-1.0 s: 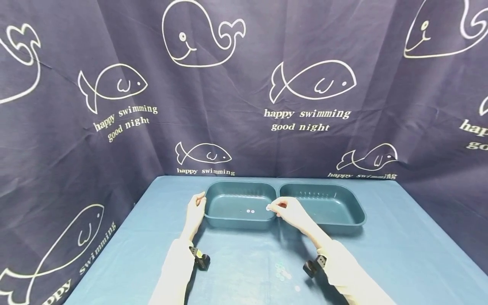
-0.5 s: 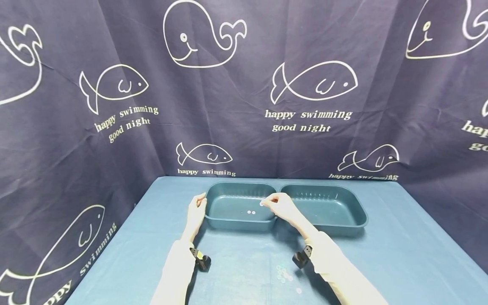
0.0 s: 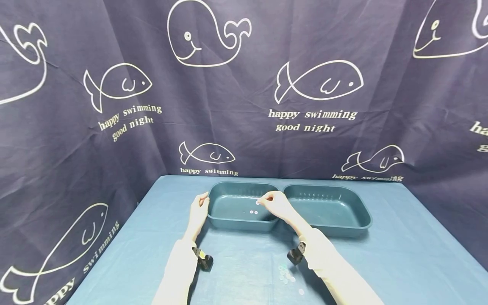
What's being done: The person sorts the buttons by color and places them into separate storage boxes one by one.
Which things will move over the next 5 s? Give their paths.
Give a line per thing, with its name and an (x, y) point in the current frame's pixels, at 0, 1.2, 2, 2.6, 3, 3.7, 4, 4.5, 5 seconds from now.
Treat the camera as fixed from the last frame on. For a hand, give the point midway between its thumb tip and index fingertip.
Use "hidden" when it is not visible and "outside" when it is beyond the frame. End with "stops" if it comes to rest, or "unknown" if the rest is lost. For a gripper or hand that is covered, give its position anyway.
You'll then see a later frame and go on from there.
small pink button: (258, 202) (250, 206) (250, 218) stops
right hand: (262, 203) (256, 206) (256, 207) (257, 205) (260, 205) (275, 206) (281, 211) (292, 221) (300, 232)

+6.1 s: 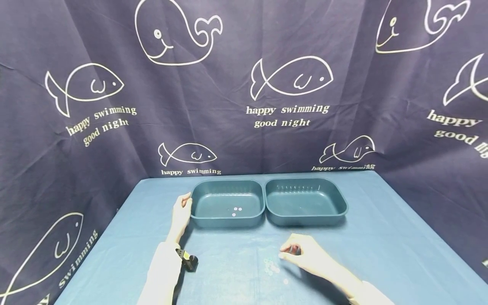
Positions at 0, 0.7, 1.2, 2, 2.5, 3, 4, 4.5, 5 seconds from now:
small pink button: (286, 281) (286, 281) (286, 282) (286, 282) (285, 278) (285, 263) (280, 235) (275, 226) (267, 218)
right hand: (285, 256) (289, 278) (289, 284) (289, 286) (290, 282) (289, 264) (284, 235) (278, 226) (270, 219)

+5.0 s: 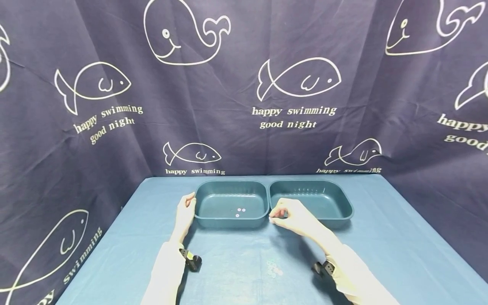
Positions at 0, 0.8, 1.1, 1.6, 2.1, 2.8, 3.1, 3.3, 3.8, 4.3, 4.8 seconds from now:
small pink button: (271, 220) (262, 213) (259, 212) (254, 210) (252, 209) (247, 209) (247, 209) (247, 209) (246, 214) stops
right hand: (274, 221) (266, 213) (263, 211) (257, 209) (254, 210) (250, 209) (250, 209) (250, 209) (252, 208) (255, 209) (264, 218)

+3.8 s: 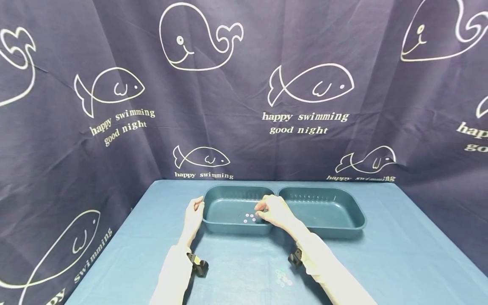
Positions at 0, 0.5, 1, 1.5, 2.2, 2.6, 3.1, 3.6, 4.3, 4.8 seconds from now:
right hand: (261, 213) (264, 214) (273, 225) (280, 236) (286, 248) (288, 253) (289, 262) (292, 280) (294, 286) (295, 286)

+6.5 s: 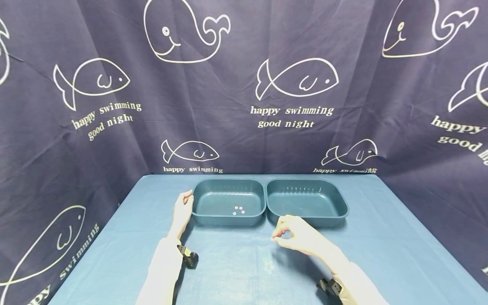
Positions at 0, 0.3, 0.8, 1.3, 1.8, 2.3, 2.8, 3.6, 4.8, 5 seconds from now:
small pink button: (274, 239) (271, 230) (266, 221) (261, 214) (255, 210) (254, 205) (251, 203) (250, 200) (246, 206) (246, 206)
right hand: (278, 241) (276, 233) (270, 223) (264, 216) (259, 211) (258, 208) (256, 205) (253, 202) stops

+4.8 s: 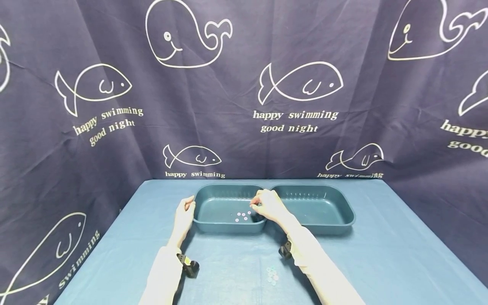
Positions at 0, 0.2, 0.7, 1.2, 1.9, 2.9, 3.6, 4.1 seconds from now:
right hand: (255, 207) (256, 207) (256, 211) (264, 219) (275, 241) (281, 270) (282, 280) (280, 282)

